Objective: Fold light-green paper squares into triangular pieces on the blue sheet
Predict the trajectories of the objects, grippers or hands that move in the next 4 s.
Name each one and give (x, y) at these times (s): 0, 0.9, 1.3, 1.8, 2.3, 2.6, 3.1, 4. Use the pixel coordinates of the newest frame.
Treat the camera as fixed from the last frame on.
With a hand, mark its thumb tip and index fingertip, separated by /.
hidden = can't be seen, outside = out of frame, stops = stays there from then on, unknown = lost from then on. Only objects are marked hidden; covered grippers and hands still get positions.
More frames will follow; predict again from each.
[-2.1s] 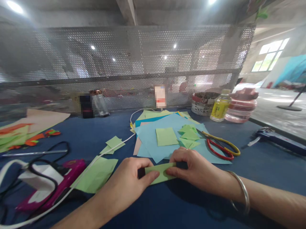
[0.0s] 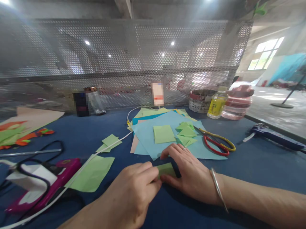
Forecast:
light-green paper square: (164, 171) (160, 174) (159, 175) (159, 175) (158, 175) (159, 175) (158, 169) (160, 177)
left hand: (148, 191)/(159, 195) (140, 197)/(141, 206) (135, 200)/(138, 208) (137, 198)/(139, 208) (143, 170)/(148, 183) (151, 163)/(156, 165) (154, 164)/(155, 172) (153, 168)/(153, 160)
right hand: (165, 173)/(164, 161) (173, 177)/(168, 156) (177, 177)/(168, 157) (178, 176)/(168, 158) (166, 182)/(166, 166) (170, 181)/(169, 167) (171, 166)/(168, 167) (174, 166)/(172, 180)

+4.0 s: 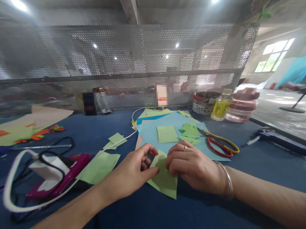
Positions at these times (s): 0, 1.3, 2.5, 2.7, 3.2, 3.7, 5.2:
light-green paper square: (164, 174) (155, 174) (158, 172) (158, 172) (158, 173) (158, 171) (161, 172)
left hand: (157, 166)/(157, 158) (155, 180)/(158, 171) (161, 182)/(158, 171) (160, 183)/(158, 170) (159, 185)/(158, 169) (158, 185)/(158, 170) (161, 177)/(156, 185)
right hand: (178, 164)/(175, 177) (161, 177)/(166, 175) (168, 177)/(165, 167) (172, 173)/(166, 166) (175, 171)/(166, 166) (172, 175)/(166, 164) (177, 183)/(164, 195)

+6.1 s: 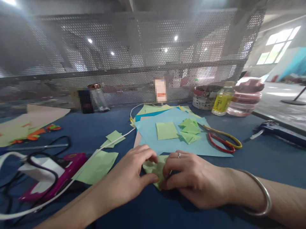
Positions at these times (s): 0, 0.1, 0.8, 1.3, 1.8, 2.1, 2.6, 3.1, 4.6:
left hand: (154, 175)/(156, 167) (154, 173)/(156, 168) (153, 176)/(152, 172) (153, 175)/(152, 174) (153, 174)/(151, 174) (154, 175)/(151, 182) (157, 179)/(154, 185) (158, 177)/(153, 181) (145, 191)/(154, 197)
right hand: (178, 182)/(162, 192) (178, 181)/(160, 192) (171, 171)/(161, 175) (167, 170)/(166, 173) (164, 170)/(167, 173) stops

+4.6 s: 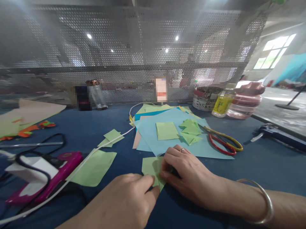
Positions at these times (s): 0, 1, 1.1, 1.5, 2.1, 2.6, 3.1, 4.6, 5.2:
light-green paper square: (154, 170) (157, 168) (157, 168) (158, 170) (158, 172) (158, 171) (159, 171) (164, 171) (163, 172)
left hand: (145, 194)/(155, 200) (153, 189)/(154, 203) (152, 189)/(152, 206) (146, 197)/(151, 204) (134, 205)/(153, 206) (148, 201)/(157, 206) (151, 199)/(153, 212) (147, 171)/(153, 187) (145, 195)/(161, 195)
right hand: (164, 171)/(169, 175) (160, 178)/(167, 173) (160, 179)/(166, 171) (171, 167)/(172, 161) (168, 169)/(170, 161) (164, 173)/(169, 163) (168, 161)/(165, 155) (172, 178)/(173, 180) (169, 176)/(173, 176)

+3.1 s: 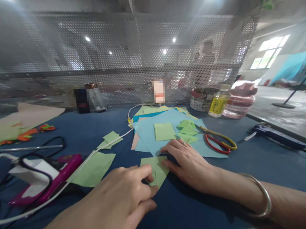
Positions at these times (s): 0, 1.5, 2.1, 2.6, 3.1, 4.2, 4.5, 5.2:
light-green paper square: (156, 170) (160, 170) (159, 171) (159, 171) (159, 170) (162, 170) (164, 170) (163, 176)
left hand: (148, 196)/(149, 209) (144, 170)/(149, 185) (142, 192)/(157, 193) (141, 194)/(150, 204) (147, 193)/(158, 195) (148, 187)/(156, 201) (147, 185)/(154, 199) (148, 181)/(159, 193)
right hand: (164, 161)/(162, 155) (168, 177)/(168, 178) (165, 175)/(169, 174) (166, 172)/(170, 174) (167, 172)/(170, 174) (181, 156)/(166, 152) (180, 159)/(162, 160) (174, 184)/(171, 185)

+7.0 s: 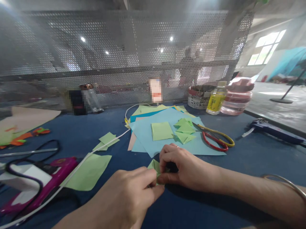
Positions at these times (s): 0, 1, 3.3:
left hand: (148, 192)/(163, 195) (146, 199)/(156, 210) (139, 188)/(143, 202)
right hand: (158, 182)/(164, 175) (173, 167)/(161, 161) (155, 193)/(149, 184)

